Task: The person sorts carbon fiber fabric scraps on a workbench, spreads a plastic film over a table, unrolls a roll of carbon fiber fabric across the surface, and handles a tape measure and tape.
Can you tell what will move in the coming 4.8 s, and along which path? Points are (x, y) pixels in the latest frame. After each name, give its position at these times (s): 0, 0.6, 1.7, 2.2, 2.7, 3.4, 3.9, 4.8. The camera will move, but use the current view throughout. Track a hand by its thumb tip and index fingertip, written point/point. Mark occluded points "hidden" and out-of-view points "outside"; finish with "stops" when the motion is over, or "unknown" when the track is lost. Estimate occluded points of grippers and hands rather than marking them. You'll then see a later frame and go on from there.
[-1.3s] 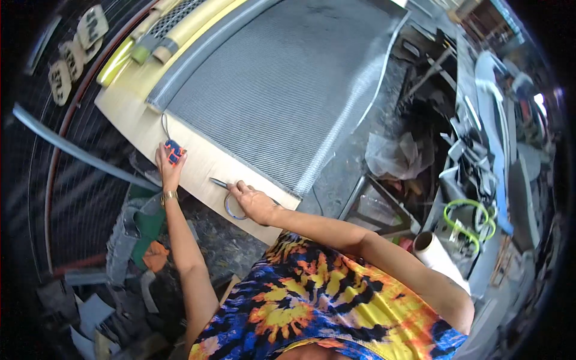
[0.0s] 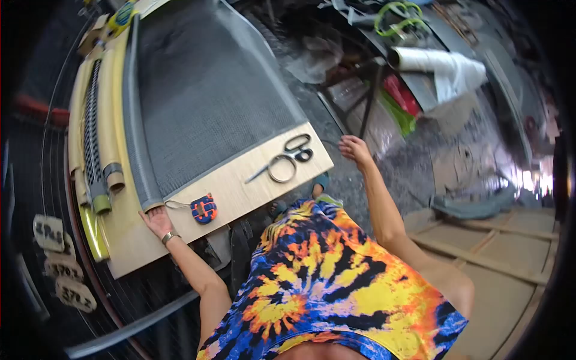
left hand: (139, 212)/(147, 202) (124, 202)/(129, 195) (123, 204)/(127, 196) (144, 200)/(145, 195) (156, 227)/(163, 225) unknown
right hand: (344, 138)/(341, 137) (314, 106)/(313, 106) (322, 119)/(322, 114) (356, 138)/(353, 137) (373, 172)/(372, 173) (370, 162)/(367, 166) (389, 188)/(388, 190) (375, 169)/(374, 170)

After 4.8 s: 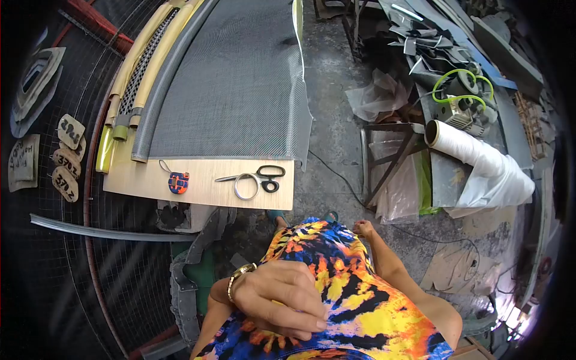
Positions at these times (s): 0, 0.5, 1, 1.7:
left hand: (311, 338)/(324, 328) outside (404, 331)/(418, 325) (188, 254)/(193, 246)
right hand: (355, 223)/(353, 223) (357, 220)/(355, 220) (358, 227)/(357, 227) (328, 160)/(330, 152)

